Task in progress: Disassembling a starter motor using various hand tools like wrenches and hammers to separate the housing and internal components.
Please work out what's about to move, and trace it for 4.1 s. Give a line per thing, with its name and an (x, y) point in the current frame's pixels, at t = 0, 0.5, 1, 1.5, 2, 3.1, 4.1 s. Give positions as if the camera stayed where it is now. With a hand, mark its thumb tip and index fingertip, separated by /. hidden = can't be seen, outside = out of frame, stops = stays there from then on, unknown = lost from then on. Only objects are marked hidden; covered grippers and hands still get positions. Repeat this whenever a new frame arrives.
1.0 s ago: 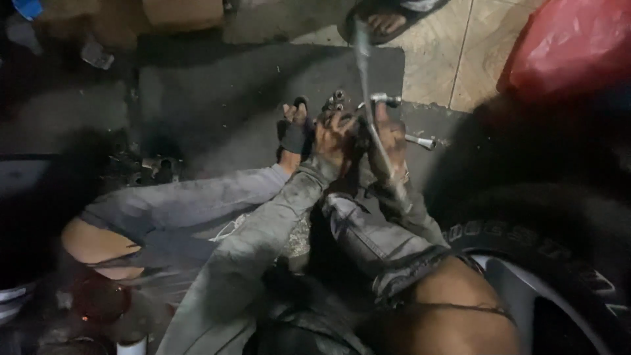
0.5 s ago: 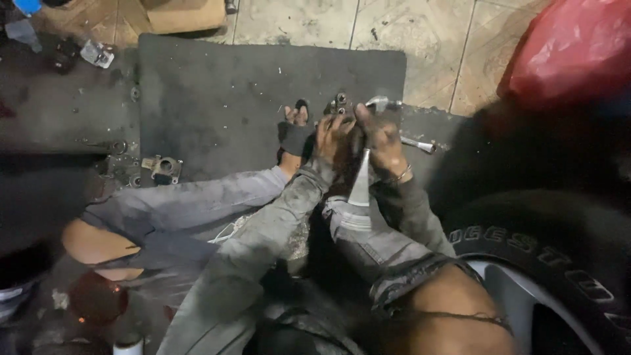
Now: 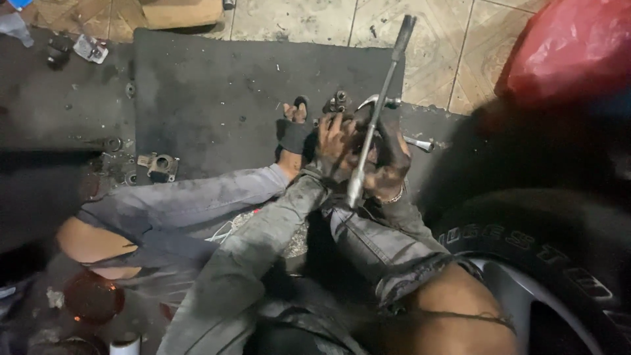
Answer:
T-handle socket wrench: (378, 116) (375, 150) (379, 141) (379, 109) (384, 134) (375, 137) (400, 131)
left hand: (361, 133)/(345, 112) (361, 140)/(362, 124) (347, 128)/(338, 111) (364, 148)/(358, 120) (364, 148)/(357, 127) (356, 139)/(355, 121) (372, 142)/(368, 119)
right hand: (349, 157)/(376, 121) (395, 134)/(377, 110) (365, 144)/(362, 116) (368, 142)/(382, 99) (380, 155)/(379, 143) (376, 122)/(383, 115) (378, 115)/(383, 109)

